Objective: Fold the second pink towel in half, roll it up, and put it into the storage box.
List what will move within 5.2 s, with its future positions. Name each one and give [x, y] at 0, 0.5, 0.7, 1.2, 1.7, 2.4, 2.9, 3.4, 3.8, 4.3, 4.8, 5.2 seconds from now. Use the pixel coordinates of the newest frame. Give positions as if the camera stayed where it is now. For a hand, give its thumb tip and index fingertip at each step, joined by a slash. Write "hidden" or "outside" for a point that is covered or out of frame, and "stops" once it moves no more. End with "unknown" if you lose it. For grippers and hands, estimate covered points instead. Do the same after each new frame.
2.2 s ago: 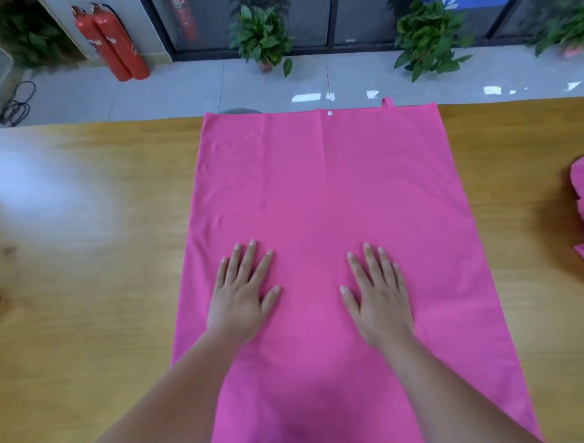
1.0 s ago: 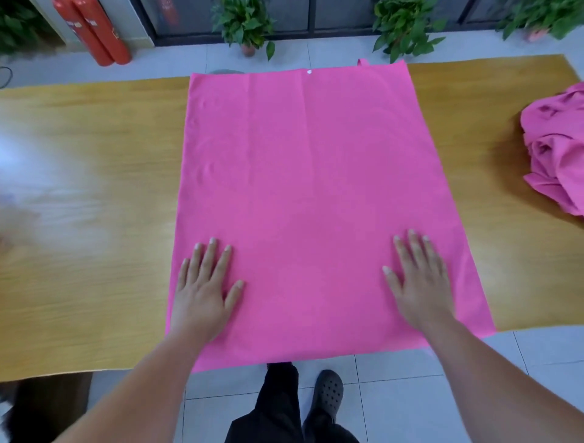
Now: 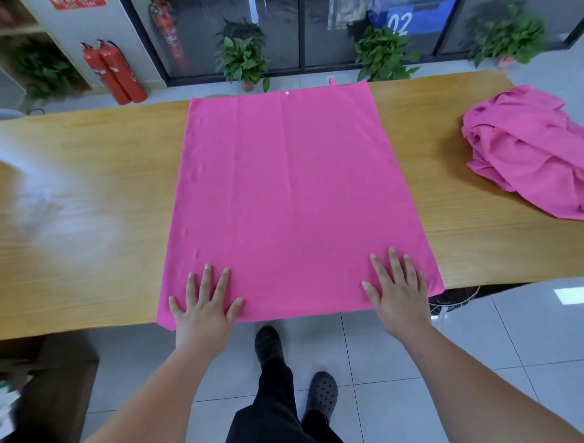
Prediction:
pink towel with hanging loop: [290, 183] [290, 183] [290, 183] [290, 183] [290, 183] [290, 183] [290, 183] [290, 183] [290, 183] [280, 193] [252, 198] [254, 194]
left hand: [238, 297]/[223, 269] [234, 309]/[222, 271] [214, 298]/[207, 258] [159, 272]/[160, 232] [153, 244]/[156, 209] [185, 205]/[189, 178] [162, 194]/[164, 170] [160, 188]/[167, 164] [173, 173]/[180, 158] [178, 167]/[181, 150] [147, 167]/[152, 151] [171, 133]/[173, 115]
right hand: [368, 280]/[378, 255] [353, 277]/[359, 248] [325, 263]/[333, 233] [234, 246]/[247, 213] [209, 233]/[224, 202] [210, 212]/[224, 186] [185, 215]/[201, 192] [162, 239]/[170, 212] [167, 256]/[169, 238] [166, 243]/[170, 226] [141, 226]/[138, 217] [169, 200]/[167, 183]

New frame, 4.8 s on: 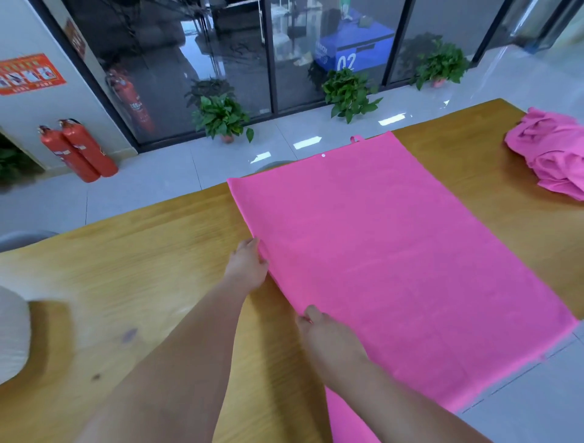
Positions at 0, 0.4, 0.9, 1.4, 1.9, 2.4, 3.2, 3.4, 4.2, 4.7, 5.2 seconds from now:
pink towel with hanging loop: [388, 265] [406, 262] [420, 251] [437, 240] [424, 238] [423, 238] [423, 238] [423, 238] [426, 238] [443, 240] [450, 240]
left hand: [264, 261]/[255, 241] [305, 222]/[291, 200] [381, 186]/[366, 160] [442, 179]/[426, 154] [458, 215]/[449, 190] [475, 266]/[471, 234] [490, 336]/[475, 301] [505, 340]/[477, 309] [504, 339]/[471, 312] [551, 332]/[548, 318] [549, 382]/[519, 342]
right hand: [322, 338]/[306, 327] [384, 304]/[356, 283] [472, 252]/[447, 227] [533, 232]/[509, 213] [518, 241]/[499, 231] [531, 271]/[512, 248] [559, 337]/[520, 310] [566, 339]/[528, 310] [568, 331]/[538, 313] outside/[567, 302] outside

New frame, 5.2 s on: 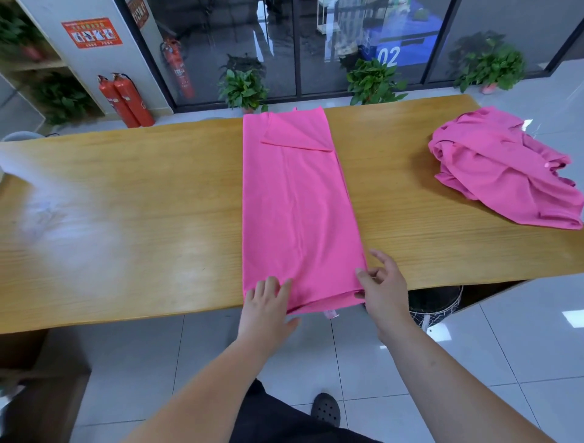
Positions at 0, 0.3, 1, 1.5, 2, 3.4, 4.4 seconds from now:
pink towel with hanging loop: [297, 201] [295, 199] [296, 202] [296, 204] [297, 208] [293, 229] [295, 234]
left hand: [295, 321]/[286, 283] [252, 316]/[244, 298] [246, 325]/[245, 325] [250, 321]/[251, 323] [241, 328]/[247, 319] [269, 323]/[275, 283] [271, 265]/[275, 253]
right hand: [359, 272]/[369, 253] [365, 273]/[361, 263] [368, 307]/[374, 300] [366, 304]/[363, 302] [367, 310]/[368, 310] [328, 310]/[329, 276] [308, 257]/[321, 257]

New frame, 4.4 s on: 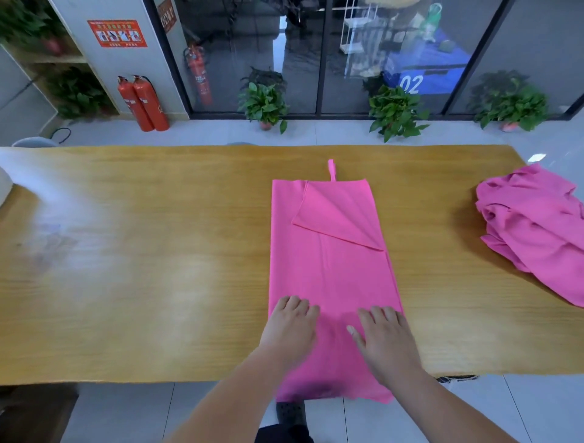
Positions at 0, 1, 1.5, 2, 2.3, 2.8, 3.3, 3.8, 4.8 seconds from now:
pink towel with hanging loop: [333, 292] [330, 295] [330, 295] [330, 282] [331, 267] [331, 267] [331, 267] [331, 267] [330, 238]
left hand: [308, 331]/[310, 313] [306, 255]/[300, 232] [306, 243]/[305, 216] [315, 231]/[308, 211] [314, 229]/[307, 208] [311, 214]/[297, 192] [311, 235]/[301, 211] [308, 254]/[298, 229] [319, 242]/[306, 220]
right hand: [351, 328]/[361, 322] [313, 252]/[315, 233] [320, 244]/[319, 226] [364, 205]/[357, 190] [372, 215]/[370, 194] [341, 201]/[356, 187] [334, 229]/[344, 208] [346, 251]/[360, 230] [332, 238]/[340, 219]

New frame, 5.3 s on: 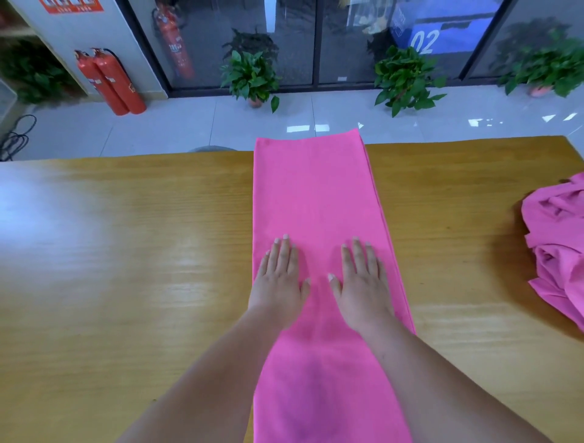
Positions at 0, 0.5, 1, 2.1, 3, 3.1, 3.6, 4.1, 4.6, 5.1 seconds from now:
pink towel with hanging loop: [325, 265] [330, 287] stops
left hand: [306, 277]/[290, 244] [317, 355]/[303, 314] [313, 408]/[301, 358] outside outside/[262, 410] outside/[257, 386] [225, 345]/[238, 297] [248, 293]/[262, 260] [245, 268]/[248, 236] [260, 255]/[261, 231]
right hand: [333, 274]/[349, 246] [331, 346]/[337, 309] [348, 390]/[362, 347] outside/[402, 442] outside/[386, 406] [373, 440]/[380, 387] [289, 367]/[302, 322] [237, 342]/[258, 304] [244, 347]/[262, 309] [259, 378]/[262, 344]

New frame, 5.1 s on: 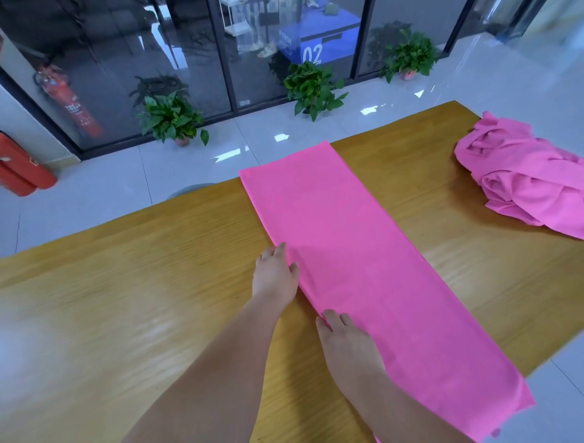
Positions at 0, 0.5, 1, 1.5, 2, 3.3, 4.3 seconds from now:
pink towel with hanging loop: [351, 272] [352, 274] [347, 279] [377, 281] [389, 262] [405, 289] [436, 299]
left hand: [294, 263]/[282, 243] [285, 267]/[273, 252] [273, 274]/[269, 262] [318, 235]/[298, 223] [381, 208]/[350, 193] [409, 387]/[399, 345] [445, 409]/[433, 399]
right hand: [344, 366]/[330, 338] [334, 349]/[314, 312] [335, 351]/[309, 325] [371, 319]/[351, 294] [428, 272]/[411, 248] [479, 381]/[461, 345] [517, 378]/[496, 357]

